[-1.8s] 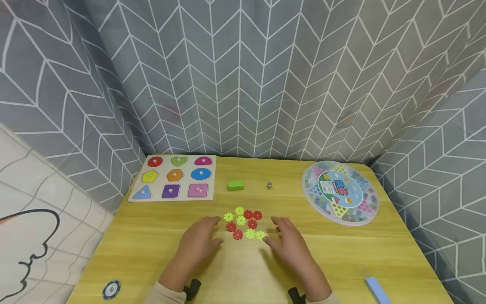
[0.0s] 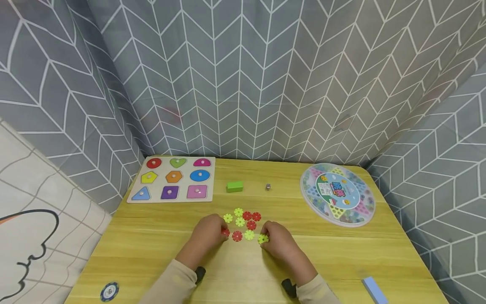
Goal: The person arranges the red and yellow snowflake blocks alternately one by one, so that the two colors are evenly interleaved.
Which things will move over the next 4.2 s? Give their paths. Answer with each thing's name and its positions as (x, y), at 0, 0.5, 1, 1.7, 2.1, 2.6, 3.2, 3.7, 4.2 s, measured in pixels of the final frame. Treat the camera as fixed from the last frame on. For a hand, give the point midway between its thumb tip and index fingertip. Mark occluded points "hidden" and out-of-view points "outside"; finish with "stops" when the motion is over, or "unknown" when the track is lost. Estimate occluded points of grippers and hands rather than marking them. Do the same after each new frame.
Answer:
red snowflake block: (225, 233) (223, 230) (214, 237) (197, 269) stops
yellow snowflake block: (263, 239) (263, 239) (250, 244) (214, 274) (210, 274) stops
left hand: (225, 236) (225, 234) (214, 238) (198, 273) (197, 275) (198, 275) (214, 277) (195, 275) (196, 276)
right hand: (260, 242) (262, 241) (247, 245) (212, 276) (207, 278) (219, 256) (257, 217) stops

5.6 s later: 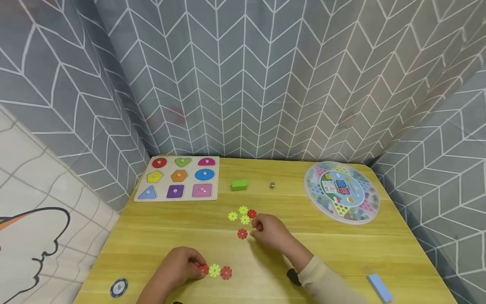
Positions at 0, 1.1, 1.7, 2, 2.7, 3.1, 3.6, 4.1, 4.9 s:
yellow snowflake block: hidden (246, 261) (236, 270) stops
red snowflake block: (255, 223) (255, 223) (255, 223) (255, 223) (262, 223) (259, 244) (252, 270) stops
right hand: (249, 236) (245, 263) (239, 259) (257, 221) (260, 227) (257, 245) (248, 274) (247, 273) (241, 210)

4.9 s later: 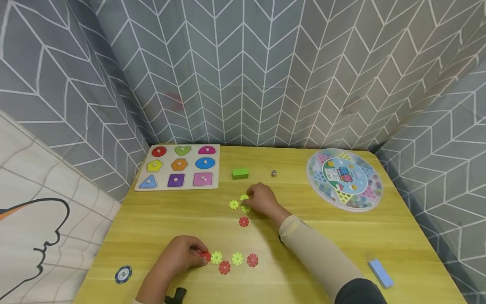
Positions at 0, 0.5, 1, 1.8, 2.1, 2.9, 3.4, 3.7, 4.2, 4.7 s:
yellow snowflake block: (245, 198) (243, 198) (252, 204) (264, 257) stops
red snowflake block: (253, 202) (253, 202) (253, 202) (253, 202) (253, 202) (253, 202) (256, 203) (260, 204) (270, 220) (275, 257)
right hand: (242, 200) (242, 198) (253, 204) (263, 256) (264, 254) (258, 202) (251, 204) (256, 206) (267, 221) (273, 258)

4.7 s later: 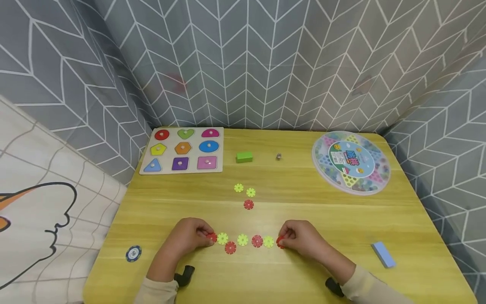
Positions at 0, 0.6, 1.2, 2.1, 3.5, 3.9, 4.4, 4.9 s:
yellow snowflake block: (251, 193) (251, 193) (251, 193) (258, 193) (289, 238) stops
red snowflake block: (248, 204) (248, 204) (248, 204) (248, 204) (248, 204) (249, 205) (281, 204) (303, 236)
right hand: (278, 242) (278, 237) (254, 193) (257, 193) (259, 207) (247, 208) (281, 204) (301, 236)

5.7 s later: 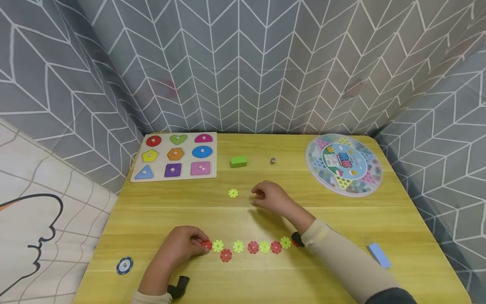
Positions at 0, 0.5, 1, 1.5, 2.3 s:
yellow snowflake block: (233, 193) (232, 194) (240, 196) (306, 228) (308, 236)
right hand: (250, 199) (229, 197) (239, 197) (305, 227) (308, 236)

